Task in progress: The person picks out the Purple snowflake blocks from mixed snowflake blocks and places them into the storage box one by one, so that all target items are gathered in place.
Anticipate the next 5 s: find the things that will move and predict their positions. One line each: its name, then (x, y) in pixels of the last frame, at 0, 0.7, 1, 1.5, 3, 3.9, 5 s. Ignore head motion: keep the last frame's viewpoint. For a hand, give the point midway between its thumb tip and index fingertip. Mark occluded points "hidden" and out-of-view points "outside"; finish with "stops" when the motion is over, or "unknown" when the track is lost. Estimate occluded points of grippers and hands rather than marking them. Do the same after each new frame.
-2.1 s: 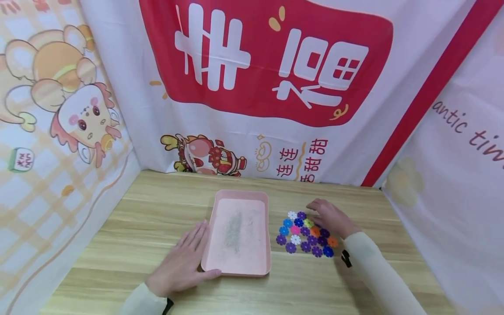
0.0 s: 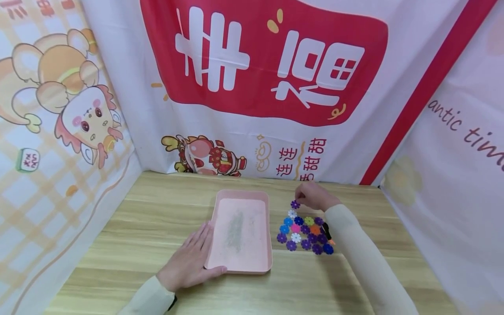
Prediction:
purple snowflake block: (295, 204) (248, 198) (233, 201) (229, 205) stops
purple snowflake block: (318, 220) (318, 220) (318, 220) (318, 220) (318, 220) (318, 220) (298, 210)
right hand: (292, 202) (247, 197) (235, 201) (230, 206) (301, 211) (312, 221) (298, 208)

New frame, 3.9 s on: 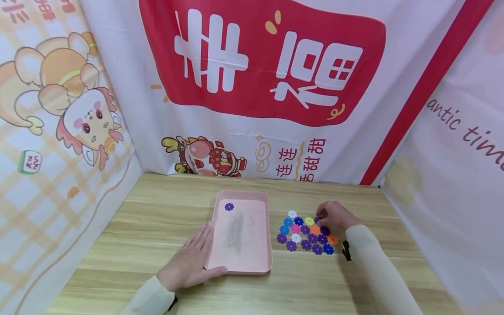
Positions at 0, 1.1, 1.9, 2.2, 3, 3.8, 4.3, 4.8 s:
purple snowflake block: (318, 220) (298, 210) (249, 207) (239, 212) (230, 217) stops
right hand: (312, 221) (297, 208) (250, 205) (242, 208) (229, 216) (241, 207) (268, 201) (300, 209)

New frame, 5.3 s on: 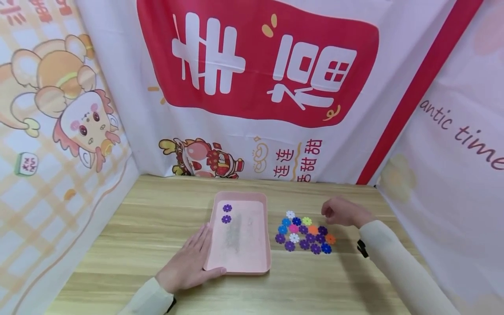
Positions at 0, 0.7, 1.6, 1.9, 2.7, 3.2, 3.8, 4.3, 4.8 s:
purple snowflake block: (322, 230) (322, 230) (319, 232) (321, 231) (297, 218) (256, 218) (227, 229) stops
right hand: (319, 219) (317, 229) (316, 230) (318, 231) (297, 218) (255, 217) (227, 225) stops

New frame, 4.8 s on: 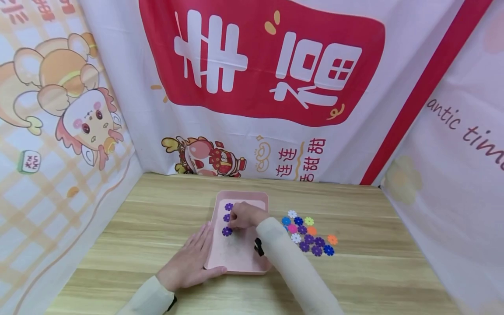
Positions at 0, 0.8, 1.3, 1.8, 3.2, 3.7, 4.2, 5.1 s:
purple snowflake block: (319, 242) (319, 242) (319, 242) (319, 241) (321, 239) (305, 229) (273, 229) (227, 246)
right hand: (226, 226) (263, 225) (302, 232) (315, 242) (319, 237) (306, 227) (274, 227) (228, 241)

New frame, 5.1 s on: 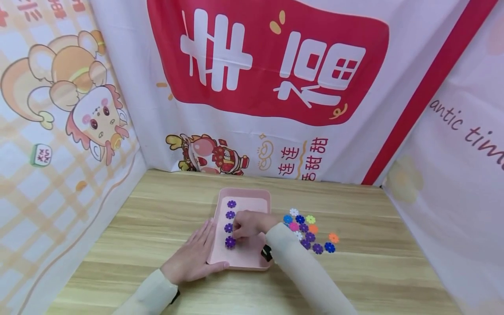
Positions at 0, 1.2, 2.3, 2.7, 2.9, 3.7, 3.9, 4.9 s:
purple snowflake block: (317, 248) hidden (317, 247) (318, 247) (317, 247) (319, 250) (312, 248) (256, 241)
right hand: (231, 237) (267, 222) (311, 248) (309, 248) (309, 248) (310, 248) (307, 245) (255, 239)

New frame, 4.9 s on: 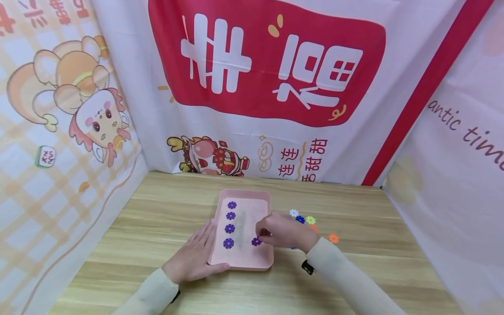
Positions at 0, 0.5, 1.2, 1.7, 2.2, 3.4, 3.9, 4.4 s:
purple snowflake block: (256, 242) (232, 254) (227, 257) stops
purple snowflake block: (309, 237) (309, 237) (309, 237) (309, 237) hidden (311, 238) (315, 240) (300, 220)
right hand: (255, 240) (231, 249) (227, 251) (239, 242) (286, 228) (305, 240) (310, 238) (299, 217)

